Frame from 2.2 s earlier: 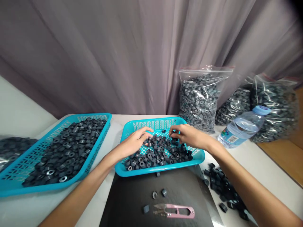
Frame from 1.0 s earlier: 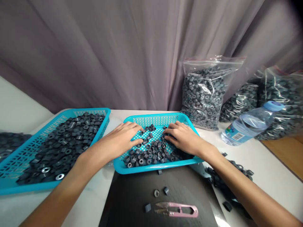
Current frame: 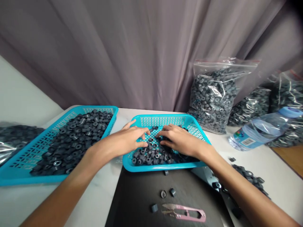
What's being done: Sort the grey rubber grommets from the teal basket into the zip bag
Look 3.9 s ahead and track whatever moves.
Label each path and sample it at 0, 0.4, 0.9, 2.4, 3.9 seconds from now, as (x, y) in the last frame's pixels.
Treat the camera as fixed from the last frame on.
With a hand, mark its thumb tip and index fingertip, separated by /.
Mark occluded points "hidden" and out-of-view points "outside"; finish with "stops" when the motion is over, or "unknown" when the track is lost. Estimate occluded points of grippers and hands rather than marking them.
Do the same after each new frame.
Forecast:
teal basket, partly filled: (166, 143) (168, 143) (167, 143) (165, 159) (165, 155)
left hand: (149, 145)/(149, 138) (140, 166)/(138, 153) (147, 136)/(147, 132) (132, 150)/(133, 146) (144, 147)/(141, 144)
right hand: (161, 142)/(157, 138) (158, 156)/(149, 142) (162, 153)/(158, 144) (157, 177)/(154, 156) (169, 151)/(166, 147)

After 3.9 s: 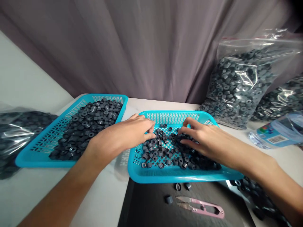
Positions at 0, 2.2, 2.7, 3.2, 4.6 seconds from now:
right hand: (183, 142)/(179, 138) (169, 165)/(158, 157) (167, 166)/(164, 166) (168, 165)/(161, 158) (201, 155)/(196, 150)

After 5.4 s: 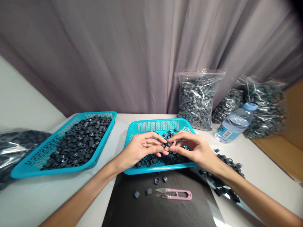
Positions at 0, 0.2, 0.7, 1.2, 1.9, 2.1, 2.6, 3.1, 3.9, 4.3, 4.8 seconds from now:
teal basket, partly filled: (160, 145) (160, 145) (160, 145) (160, 145) (160, 145) (160, 145) (164, 148) (164, 150) (161, 147) (160, 149) (160, 150)
left hand: (166, 147)/(166, 143) (165, 146)/(167, 143) (163, 141)/(166, 145) (164, 139)/(161, 148) (149, 140)/(152, 137) (153, 150)/(158, 153) (153, 158)/(159, 158) (156, 156)/(156, 156) unknown
right hand: (172, 150)/(168, 142) (172, 150)/(168, 142) (173, 148)/(169, 143) (175, 143)/(173, 151) (174, 138)/(171, 135) (174, 145)/(169, 147) (170, 156)/(168, 161) (173, 161)/(172, 160) (172, 142)/(174, 147) (174, 151)/(167, 147) (174, 159)/(173, 157)

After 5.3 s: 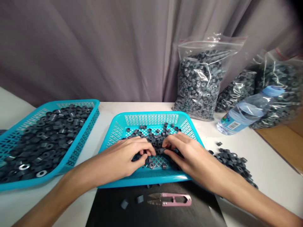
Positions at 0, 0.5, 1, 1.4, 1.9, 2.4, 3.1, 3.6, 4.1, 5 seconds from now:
grey rubber grommet: (160, 151) (161, 152) (161, 147) (160, 147) (161, 150) (161, 150) (166, 147) hidden hidden hidden
grey rubber grommet: hidden hidden (157, 152) (157, 153) (159, 159) (157, 160) (157, 157) (158, 151) hidden hidden
left hand: (152, 155)/(156, 156) (158, 153)/(162, 150) (156, 149)/(160, 149) (161, 152)/(160, 153) (162, 154)/(162, 161) (162, 155)/(163, 163) (160, 149)/(164, 160) (161, 157)/(163, 150) (154, 162)/(159, 159) (155, 166)/(162, 175)
right hand: (167, 151)/(163, 150) (164, 157)/(161, 149) (164, 147)/(160, 149) (163, 148)/(162, 153) (164, 147)/(164, 155) (164, 147)/(163, 155) (168, 146)/(162, 143) (164, 149)/(162, 144) (168, 145)/(162, 149) (180, 161)/(181, 164)

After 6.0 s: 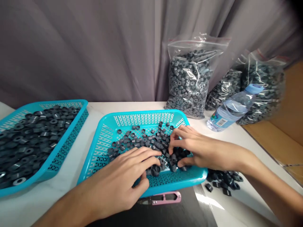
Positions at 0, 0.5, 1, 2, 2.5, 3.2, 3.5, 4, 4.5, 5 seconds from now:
teal basket, partly filled: (143, 152) (143, 153) (143, 153) (142, 155) (141, 155) (140, 152) (138, 153) (136, 153) (139, 156) (136, 157)
left hand: (143, 175)/(163, 163) (142, 170)/(155, 168) (141, 170)/(157, 166) (143, 173)/(162, 160) (144, 173)/(162, 161) (148, 163)/(153, 160) (172, 160)/(178, 159) (172, 166)/(176, 160) (169, 167)/(170, 161) (167, 165)/(170, 157)
right hand: (179, 164)/(173, 156) (171, 148)/(168, 152) (181, 161)/(177, 154) (171, 159)/(171, 159) (174, 159)/(175, 159) (226, 157)/(223, 156) (213, 154)/(219, 152) (188, 148)/(190, 146) (191, 157)/(189, 161) (184, 159)/(182, 160)

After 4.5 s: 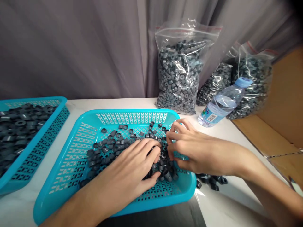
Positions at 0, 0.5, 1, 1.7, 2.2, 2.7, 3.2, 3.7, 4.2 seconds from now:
teal basket, partly filled: (123, 160) (121, 161) (125, 154) (118, 151) (116, 149) (116, 150) (115, 149) (113, 147) (113, 145)
left hand: (156, 169)/(157, 162) (154, 167)/(158, 158) (156, 164)/(157, 159) (158, 160)/(154, 144) (155, 148)/(155, 147) (153, 147)/(155, 149) (156, 162)/(159, 156) (153, 151)/(150, 132) (134, 133)/(141, 126)
right hand: (179, 157)/(178, 161) (173, 160)/(171, 160) (174, 155)/(175, 153) (161, 153)/(156, 145) (159, 154)/(156, 140) (157, 154)/(154, 136) (163, 125)/(157, 123) (167, 120)/(154, 110) (165, 117)/(162, 105)

